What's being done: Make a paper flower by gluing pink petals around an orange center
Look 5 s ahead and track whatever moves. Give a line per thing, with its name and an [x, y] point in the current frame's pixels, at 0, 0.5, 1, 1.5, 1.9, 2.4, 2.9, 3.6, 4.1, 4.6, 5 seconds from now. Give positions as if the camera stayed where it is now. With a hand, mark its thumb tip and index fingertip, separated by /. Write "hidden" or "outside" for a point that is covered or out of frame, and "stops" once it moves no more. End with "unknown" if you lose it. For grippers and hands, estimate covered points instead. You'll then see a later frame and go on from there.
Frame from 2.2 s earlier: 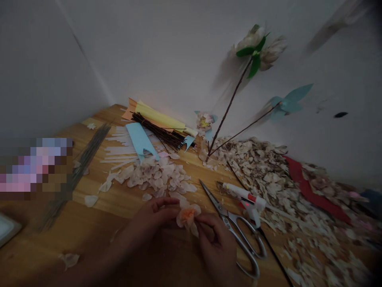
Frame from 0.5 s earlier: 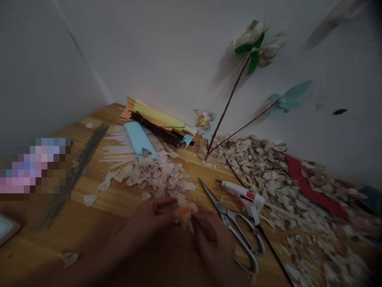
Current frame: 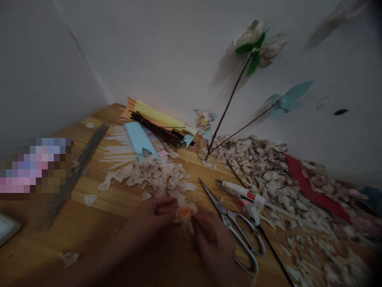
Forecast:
pink paper flower with orange center: [186, 213] [186, 213] [186, 214] [197, 208] [194, 209] [192, 210] [192, 213] [191, 248] [186, 252] [187, 247] [184, 250]
left hand: [180, 216]/[179, 200] [181, 214]/[179, 200] [181, 210]/[179, 198] [183, 215]/[180, 203] [192, 219]/[194, 224] [191, 223]/[195, 222] [193, 225]/[192, 229] [196, 246]/[192, 256] [193, 256]/[190, 256] [191, 256]/[190, 252] [190, 257]/[182, 255]
right hand: [197, 221]/[192, 220] [197, 222]/[192, 219] [199, 220]/[193, 219] [193, 217]/[200, 212] [190, 226]/[196, 215] [188, 228]/[198, 218] [187, 231]/[202, 221] [191, 243]/[209, 232] [192, 244]/[204, 237] [194, 241]/[206, 233] [194, 244]/[203, 238]

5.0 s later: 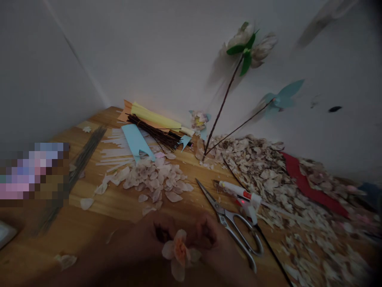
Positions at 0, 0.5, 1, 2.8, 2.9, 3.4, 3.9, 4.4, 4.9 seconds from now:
pink paper flower with orange center: [180, 252] [185, 218] [178, 219] hidden hidden hidden [181, 214] [183, 217] [183, 224]
left hand: [185, 259]/[178, 256] [184, 240]/[186, 210] [154, 189]/[155, 181] [218, 253]/[225, 231] [213, 247]/[224, 234] [180, 218]/[185, 198] [179, 216]/[182, 198] [178, 223]/[183, 201] [180, 215]/[177, 199]
right hand: [190, 246]/[199, 239] [194, 221]/[203, 223] [192, 222]/[190, 223] [214, 205]/[214, 197] [221, 208]/[221, 200] [209, 214]/[211, 209] [189, 214]/[189, 204] [190, 212]/[192, 201] [188, 214]/[194, 201]

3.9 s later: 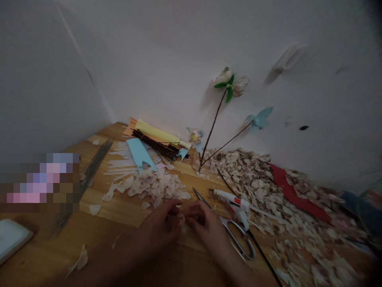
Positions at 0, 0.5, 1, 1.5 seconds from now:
pink paper flower with orange center: [181, 218] [183, 222] [183, 226] [181, 229]
left hand: [179, 220]/[182, 204] [178, 227]/[182, 206] [180, 217]/[178, 204] [181, 222]/[174, 211]
right hand: [188, 218]/[188, 209] [189, 217]/[191, 206] [187, 216]/[192, 207] [198, 223]/[200, 208]

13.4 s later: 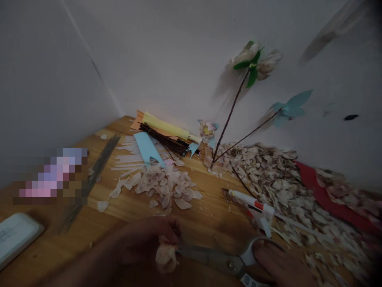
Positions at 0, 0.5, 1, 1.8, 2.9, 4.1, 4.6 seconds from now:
pink paper flower with orange center: [167, 255] [168, 257] [170, 254] hidden [174, 249] stops
silver scissors: hidden hidden [242, 238] [218, 240] [216, 233] stops
white hot glue gun: [254, 206] [254, 206] [254, 206] [254, 206] [254, 206] [271, 208] [248, 202]

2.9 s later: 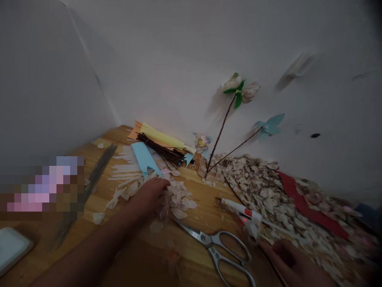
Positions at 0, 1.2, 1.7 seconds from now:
white hot glue gun: [244, 213] [258, 214] [239, 209]
left hand: [161, 195]/[171, 188] [189, 208]/[184, 194] [189, 217]/[191, 203]
right hand: [260, 242]/[267, 254] [234, 220]/[233, 225] [222, 213]/[219, 225]

